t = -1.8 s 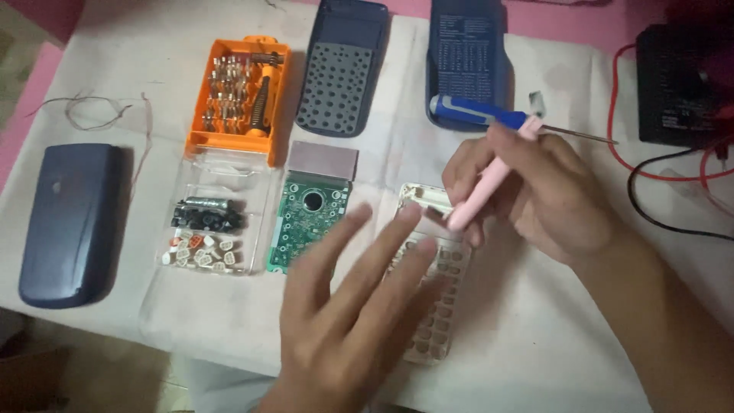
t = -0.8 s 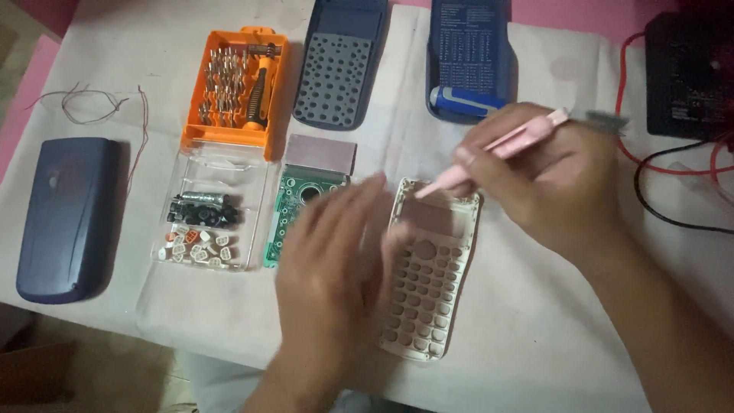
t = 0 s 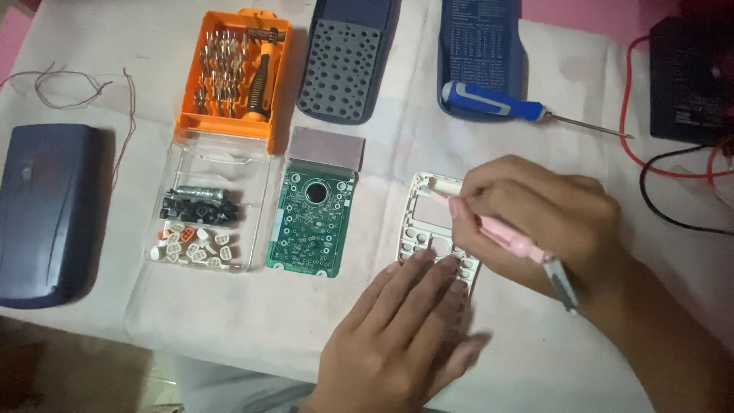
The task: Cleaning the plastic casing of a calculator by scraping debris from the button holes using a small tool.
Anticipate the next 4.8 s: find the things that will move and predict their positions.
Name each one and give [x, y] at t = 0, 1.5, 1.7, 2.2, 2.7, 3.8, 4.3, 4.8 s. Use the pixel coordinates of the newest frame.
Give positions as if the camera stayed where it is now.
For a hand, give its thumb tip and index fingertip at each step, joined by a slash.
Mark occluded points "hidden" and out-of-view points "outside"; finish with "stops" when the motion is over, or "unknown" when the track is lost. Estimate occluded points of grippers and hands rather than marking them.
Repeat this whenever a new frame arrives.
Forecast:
pink craft knife: [501, 234] [520, 192] [511, 196] [532, 226] [569, 229] [535, 227] [514, 213] [566, 213]
left hand: [492, 340]/[462, 285] [478, 349]/[449, 299] [479, 348]/[449, 295] [476, 340]/[454, 293] [478, 338]/[455, 293] [471, 328]/[452, 294] stops
right hand: [448, 192]/[474, 214] [452, 184]/[492, 192] [447, 184]/[487, 193] [472, 202]/[513, 229] [506, 208]/[555, 238] [498, 241]/[512, 261] [453, 216]/[473, 225] [487, 229]/[510, 242]

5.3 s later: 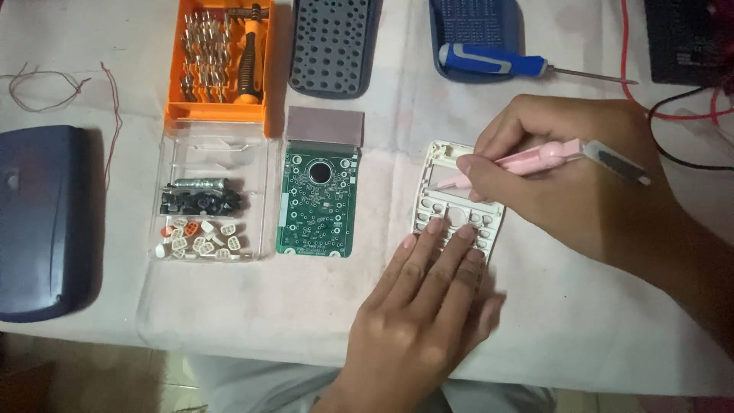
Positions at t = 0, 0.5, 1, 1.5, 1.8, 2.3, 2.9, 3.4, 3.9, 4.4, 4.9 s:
pink craft knife: [528, 162] [524, 154] [527, 168] [521, 174] [535, 160] [531, 173] [537, 156] [528, 186] [531, 201] [510, 217] [519, 252]
right hand: [470, 165]/[486, 179] [463, 150]/[492, 165] [455, 168]/[479, 171] [457, 170]/[482, 182] [470, 158]/[487, 183] [467, 166]/[488, 185] [467, 145]/[492, 165] [462, 166]/[496, 181] [487, 171]/[517, 193] [461, 202]/[479, 200] [495, 221]/[525, 246]

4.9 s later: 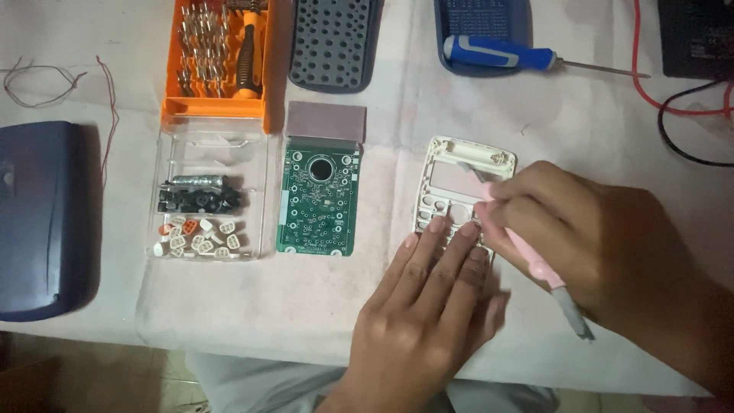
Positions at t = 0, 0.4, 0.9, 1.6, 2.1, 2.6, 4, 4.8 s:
pink craft knife: [525, 250] [571, 248] [570, 179] [562, 162] [560, 165] [573, 181] [541, 196] [620, 222]
left hand: [506, 288]/[484, 256] [507, 292]/[484, 256] [508, 293]/[486, 258] [508, 291]/[486, 253] [510, 291]/[484, 253] [509, 289]/[486, 254] [511, 303]/[483, 271] [512, 296]/[489, 275]
right hand: [501, 219]/[532, 244] [541, 207]/[575, 259] [509, 164]/[528, 176] [502, 177]/[503, 169] [492, 165]/[519, 162] [507, 171]/[526, 176] [475, 191]/[495, 198] [548, 212]/[578, 242]

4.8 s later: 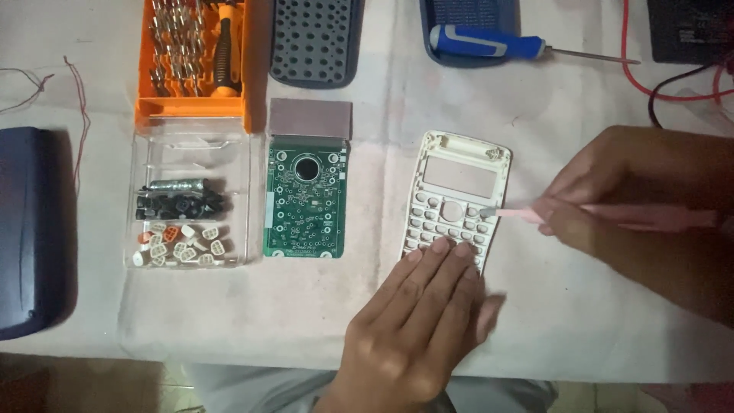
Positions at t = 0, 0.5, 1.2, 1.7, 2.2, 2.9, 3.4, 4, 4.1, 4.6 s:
pink craft knife: [614, 215] [597, 220] [609, 230] [588, 235] [607, 228] [599, 239] [595, 248] [623, 229] [628, 229] [630, 223]
white calculator front casing: [448, 226] [449, 227] [448, 225] [449, 225] [450, 225] [449, 226] [454, 223] [459, 223] stops
left hand: [505, 296]/[481, 274] [506, 293]/[482, 272] [503, 292]/[480, 275] [505, 293]/[481, 272] [503, 293]/[481, 271] [504, 294]/[481, 273] [509, 292]/[486, 269] [511, 262]/[488, 251] [499, 238]/[490, 231] [480, 223]/[482, 234]
right hand: [540, 206]/[571, 236] [531, 211]/[551, 226] [540, 221]/[554, 237] [514, 221]/[593, 261] [538, 222]/[559, 237] [542, 227]/[551, 237] [543, 251]/[522, 244] [574, 224]/[602, 225] [574, 221]/[602, 232] [592, 219]/[612, 212]

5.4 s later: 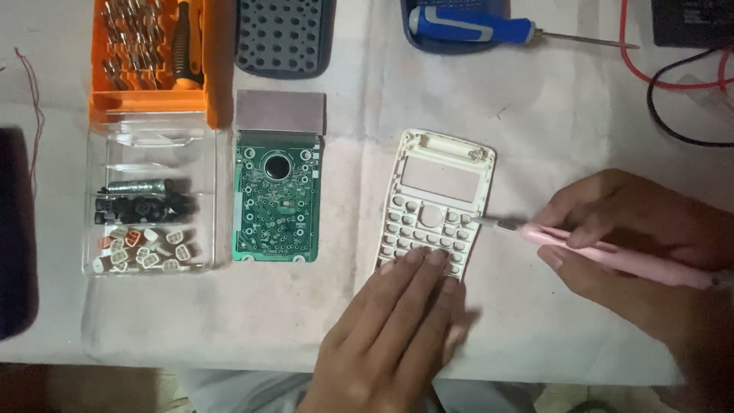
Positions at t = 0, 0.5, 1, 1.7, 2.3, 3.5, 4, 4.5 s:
pink craft knife: [602, 252] [601, 171] [584, 181] [570, 171] [503, 182] [550, 216] [510, 237] [578, 267]
white calculator front casing: [428, 232] [425, 236] [419, 235] [419, 243] [414, 243] [417, 245] stops
left hand: [474, 312]/[457, 285] [475, 348]/[455, 300] [414, 350]/[429, 321] [416, 370]/[431, 326] [412, 372]/[430, 329] [419, 362]/[428, 331] [422, 362]/[434, 331] [419, 363]/[433, 326]
right hand: [542, 251]/[572, 250] [510, 207]/[507, 195] [507, 198]/[529, 192] [478, 194]/[516, 224] [428, 216]/[451, 203] [463, 222]/[506, 224] [429, 247]/[463, 240] [510, 255]/[516, 284]

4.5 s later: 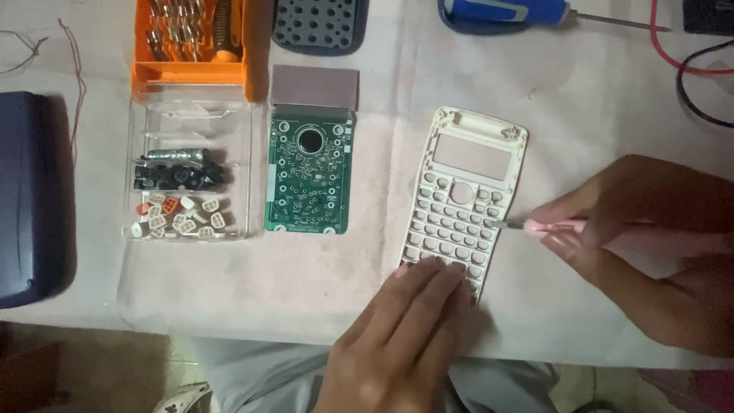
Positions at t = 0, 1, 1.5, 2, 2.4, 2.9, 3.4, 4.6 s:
pink craft knife: [614, 235] [589, 199] [547, 203] [621, 206] [559, 193] [595, 223] [603, 203] [576, 208]
left hand: [456, 323]/[467, 292] [458, 321]/[468, 297] [459, 321]/[463, 297] [452, 309]/[466, 297] [456, 297]/[463, 297] [456, 294]/[462, 295] [458, 306]/[467, 293] [473, 298]/[471, 301]
right hand: [544, 225]/[549, 253] [539, 210]/[563, 195] [506, 223]/[512, 233] [611, 192]/[601, 244] [509, 206]/[518, 220] [638, 208]/[592, 261] [577, 218]/[561, 223] [559, 218]/[534, 195]

